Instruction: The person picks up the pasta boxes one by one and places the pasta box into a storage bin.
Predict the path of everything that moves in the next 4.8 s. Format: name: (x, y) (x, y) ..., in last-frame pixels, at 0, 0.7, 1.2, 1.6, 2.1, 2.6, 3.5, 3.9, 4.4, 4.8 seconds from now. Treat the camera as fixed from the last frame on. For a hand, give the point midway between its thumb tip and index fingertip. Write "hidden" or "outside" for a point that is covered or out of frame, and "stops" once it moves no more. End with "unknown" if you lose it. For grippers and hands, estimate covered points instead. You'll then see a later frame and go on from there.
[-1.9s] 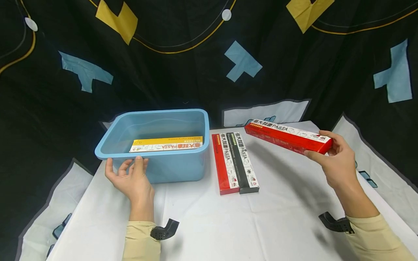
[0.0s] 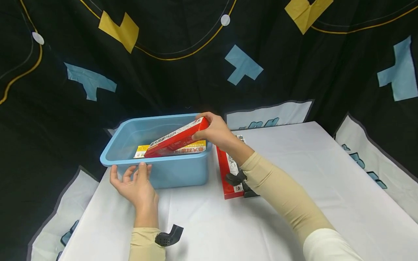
red and white pasta box: (176, 138) (160, 140) (160, 139) (163, 146) stops
black and white pasta box: (247, 174) (247, 174) (247, 174) (247, 174) (247, 174) (247, 174) (247, 163) (245, 162) (252, 156) (264, 154)
right hand: (190, 126) (180, 130) (185, 127) (191, 129) (220, 141) (241, 168) (260, 171) (250, 182) (265, 169) (278, 158)

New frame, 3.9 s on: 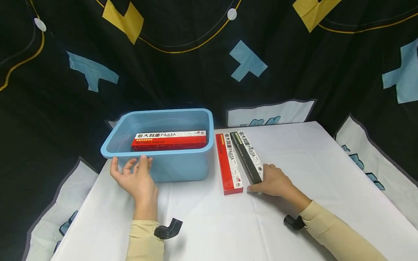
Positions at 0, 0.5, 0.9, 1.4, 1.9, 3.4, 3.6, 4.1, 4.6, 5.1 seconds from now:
black and white pasta box: (248, 159) (255, 153) (267, 152) (271, 141) (253, 123) (164, 141) (163, 141) (164, 145) (165, 149) (165, 149)
right hand: (250, 179) (266, 167) (280, 156) (289, 147) (277, 132) (180, 135) (178, 135) (180, 132) (200, 132) (221, 153)

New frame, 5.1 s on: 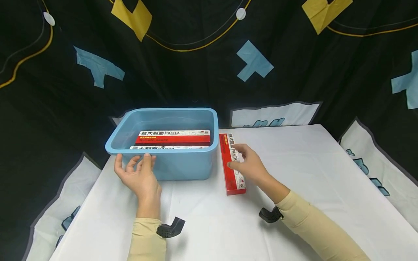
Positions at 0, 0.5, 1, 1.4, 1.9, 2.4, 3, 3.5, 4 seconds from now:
red and white pasta box: (232, 162) (231, 161) (234, 158) (244, 154) (264, 152) (275, 131) (228, 119) (192, 120) (171, 127)
right hand: (225, 154) (227, 182) (238, 179) (252, 166) (277, 159) (293, 140) (251, 124) (214, 119) (191, 123)

